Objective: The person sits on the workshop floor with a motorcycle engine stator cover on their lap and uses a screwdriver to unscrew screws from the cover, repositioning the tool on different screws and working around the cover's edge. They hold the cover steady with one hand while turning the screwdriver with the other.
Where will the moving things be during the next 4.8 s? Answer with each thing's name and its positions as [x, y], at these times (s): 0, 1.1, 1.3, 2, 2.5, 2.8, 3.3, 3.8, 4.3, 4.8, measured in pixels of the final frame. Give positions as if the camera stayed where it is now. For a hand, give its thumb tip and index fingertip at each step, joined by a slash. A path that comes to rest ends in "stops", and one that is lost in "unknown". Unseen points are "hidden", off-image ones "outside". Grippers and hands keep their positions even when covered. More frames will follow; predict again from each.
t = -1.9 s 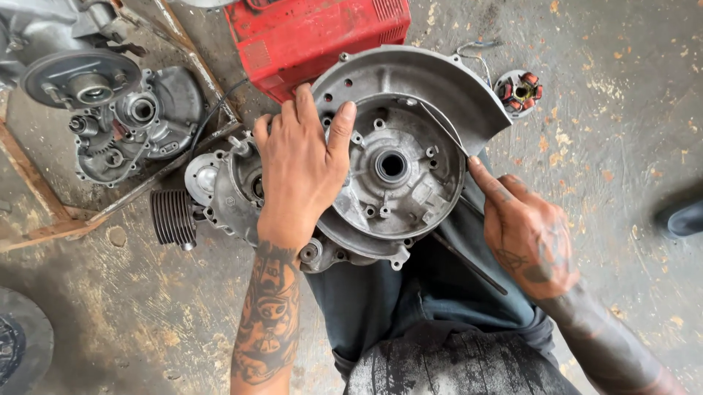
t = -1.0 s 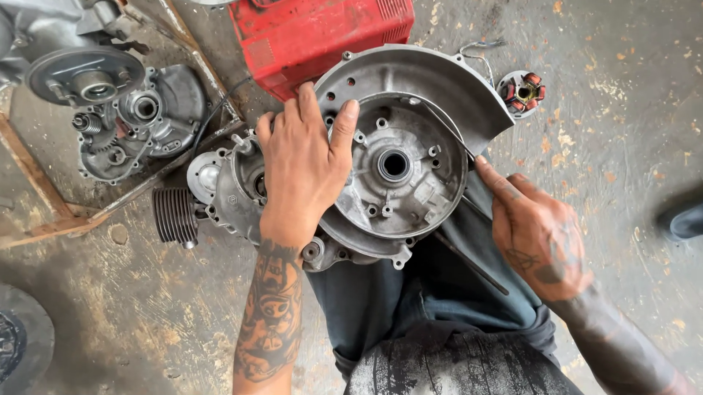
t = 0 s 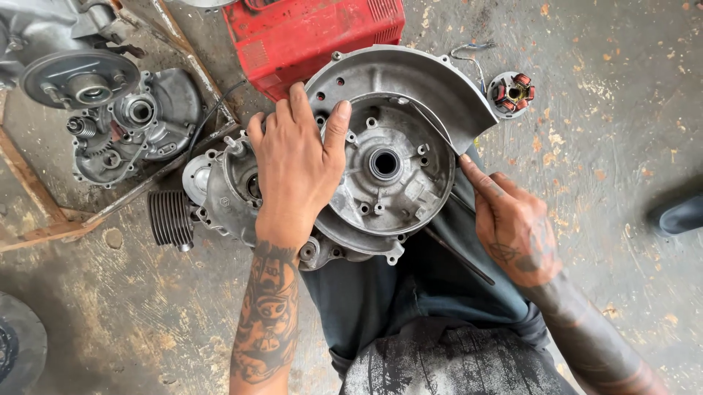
gray and orange screwdriver: [454, 151] [464, 136] [447, 152] [439, 144] [438, 146] [440, 144] [431, 144] [437, 149] [438, 146] [441, 138]
right hand: [482, 192]/[463, 161] [492, 182]/[474, 149] [483, 192]/[458, 163] [477, 181]/[448, 152] [477, 183]/[449, 154] [477, 183]/[449, 152] [468, 179]/[441, 154] [469, 190]/[447, 155] [473, 185]/[446, 151] [483, 174]/[449, 147]

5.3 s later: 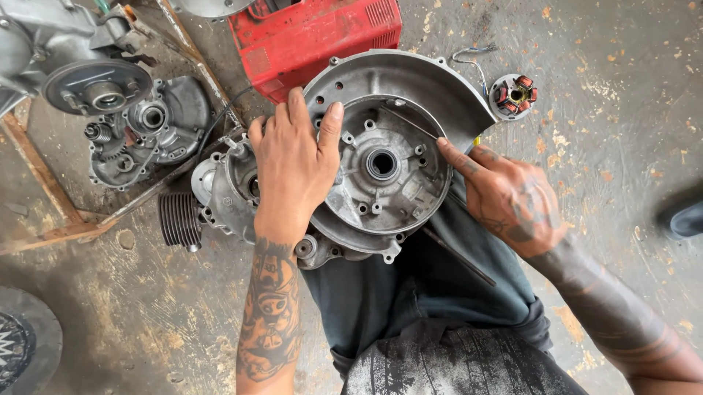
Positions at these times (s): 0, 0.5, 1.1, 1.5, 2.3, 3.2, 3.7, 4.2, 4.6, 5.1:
gray and orange screwdriver: [432, 136] [439, 138] [429, 132] [455, 138] [440, 139] [440, 134] [439, 133] [425, 131] [520, 134] [475, 111]
left hand: [340, 110]/[301, 92] [340, 109]/[300, 96] [337, 112]/[297, 95] [333, 111]/[300, 97] [336, 111]/[305, 100] [334, 109]/[297, 97] [332, 110]/[298, 98] [330, 111]/[296, 97] [347, 127]/[296, 101] [385, 120]/[354, 56]
right hand: [473, 172]/[439, 144] [475, 173]/[452, 143] [483, 156]/[444, 133] [496, 169]/[465, 148] [477, 172]/[452, 143] [481, 167]/[452, 142] [478, 162]/[451, 140] [475, 159]/[436, 137] [533, 162]/[522, 130] [479, 144]/[478, 116]

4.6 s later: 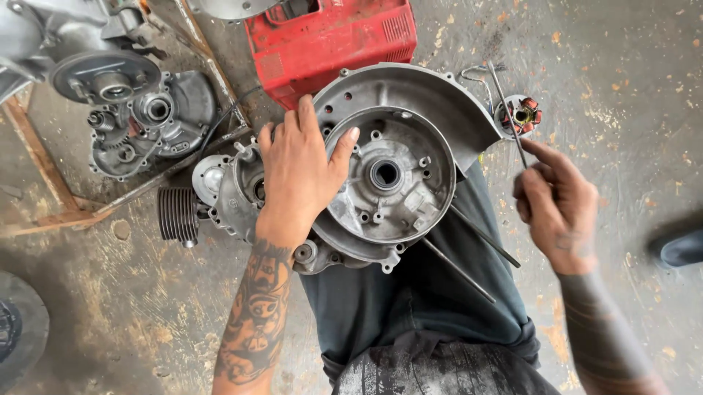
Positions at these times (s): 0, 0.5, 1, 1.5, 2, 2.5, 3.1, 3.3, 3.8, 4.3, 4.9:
gray and orange screwdriver: [520, 148] [477, 123] [486, 128] [488, 126] [488, 125] [490, 124] [509, 158] [500, 132] [451, 76] [454, 94] [482, 134]
left hand: [351, 131]/[303, 103] [389, 126]/[362, 62] [386, 120]/[376, 59] [403, 111]/[375, 57] [394, 110]/[374, 57] [386, 111]/[375, 54] [416, 112]/[431, 88] [415, 109]/[420, 106] [402, 118]/[411, 96] [413, 115]/[415, 99] [427, 129]/[428, 119]
right hand: [530, 176]/[521, 144] [479, 155]/[480, 128] [480, 153]/[479, 128] [480, 155]/[475, 132] [479, 151]/[474, 130] [492, 161]/[478, 127] [516, 177]/[508, 157] [514, 148]/[519, 122] [459, 68]/outside [449, 86]/[513, 43] [492, 140]/[567, 134]

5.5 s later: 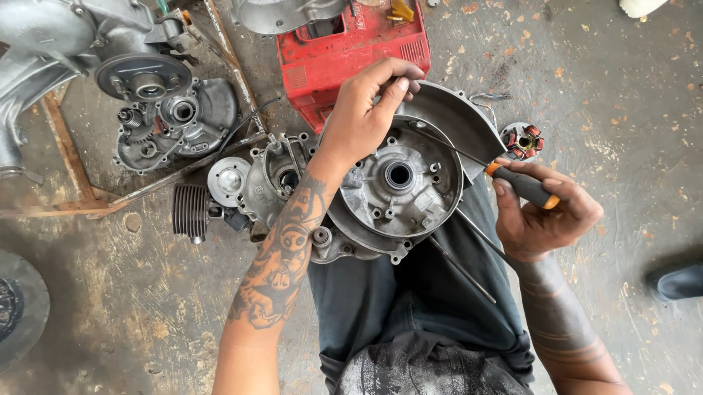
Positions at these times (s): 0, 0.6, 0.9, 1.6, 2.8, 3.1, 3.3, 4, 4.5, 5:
gray and orange screwdriver: [491, 168] [496, 171] [492, 173] [493, 172] [509, 166] [512, 169] [511, 170] [462, 209] [434, 191] [459, 154]
yellow and black screwdriver: [537, 131] [537, 131] [537, 131] [537, 131] [537, 131] [537, 131] [537, 131] [537, 131] [537, 131] [505, 188]
left hand: [405, 86]/[419, 78] [405, 91]/[421, 85] [402, 86]/[418, 79] [396, 84]/[411, 77] [242, 254]/[239, 243] [202, 293]/[196, 283] [228, 283]/[226, 276] [441, 215]/[443, 190] [428, 205]/[449, 151] [456, 167]/[465, 137]
right hand: [501, 181]/[549, 187] [508, 185]/[568, 193] [499, 188]/[564, 203] [497, 190]/[564, 203] [519, 163]/[535, 159] [531, 166]/[524, 173] [523, 166]/[526, 186] [476, 232]/[503, 191] [598, 198]/[623, 172] [487, 205]/[498, 196]

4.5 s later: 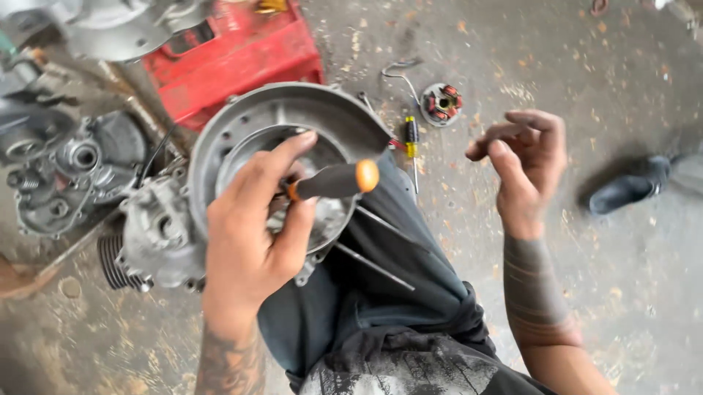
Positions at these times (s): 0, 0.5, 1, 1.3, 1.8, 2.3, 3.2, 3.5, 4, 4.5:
gray and orange screwdriver: [308, 188] [342, 136] [256, 114] [271, 106] [285, 118] [335, 105] [351, 125] [375, 142] [395, 143] [390, 148]
yellow and black screwdriver: [412, 147] [421, 154] [416, 142] [433, 135] [439, 119] [448, 138] [473, 91] [484, 107] [505, 141] [494, 154]
left hand: [309, 203]/[310, 141] [343, 150]/[343, 116] [283, 133]/[265, 92] [293, 123]/[279, 86] [286, 144]/[291, 90] [336, 129]/[347, 92] [352, 141]/[368, 111] [373, 157]/[391, 131] [366, 153]/[377, 144] [360, 157]/[377, 149]
right hand: [498, 150]/[515, 119] [424, 165]/[433, 155] [423, 159]/[430, 149] [435, 154]/[437, 148] [438, 144]/[441, 135] [445, 163]/[451, 153] [416, 135]/[419, 106] [409, 139]/[418, 117] [433, 154]/[452, 134] [426, 159]/[446, 139]

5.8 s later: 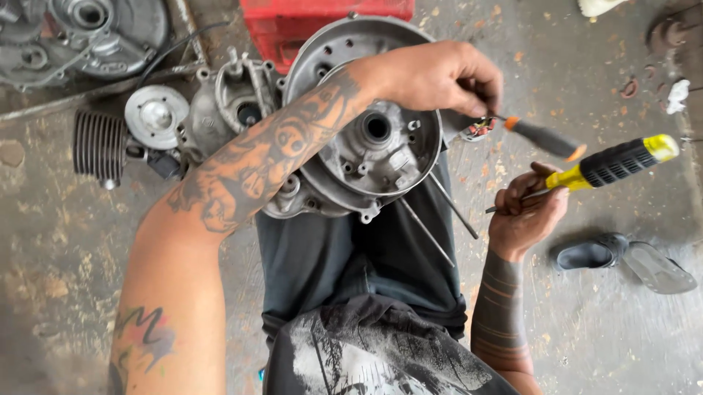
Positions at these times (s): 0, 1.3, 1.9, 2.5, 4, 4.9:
gray and orange screwdriver: [510, 123] [489, 156] [478, 147] [469, 145] [460, 149] [453, 147]
yellow and black screwdriver: [582, 176] [574, 177] [555, 175] [548, 173] [505, 205] [499, 210]
left hand: [478, 115]/[490, 118] [435, 160]/[442, 159] [434, 103]/[435, 107] [429, 96]/[436, 109] [426, 106]/[431, 114] [418, 104]/[427, 109]
right hand: [570, 190]/[540, 166] [519, 170]/[527, 169] [505, 162]/[513, 165] [494, 155]/[506, 160] [497, 212]/[496, 190] [488, 217]/[496, 188]

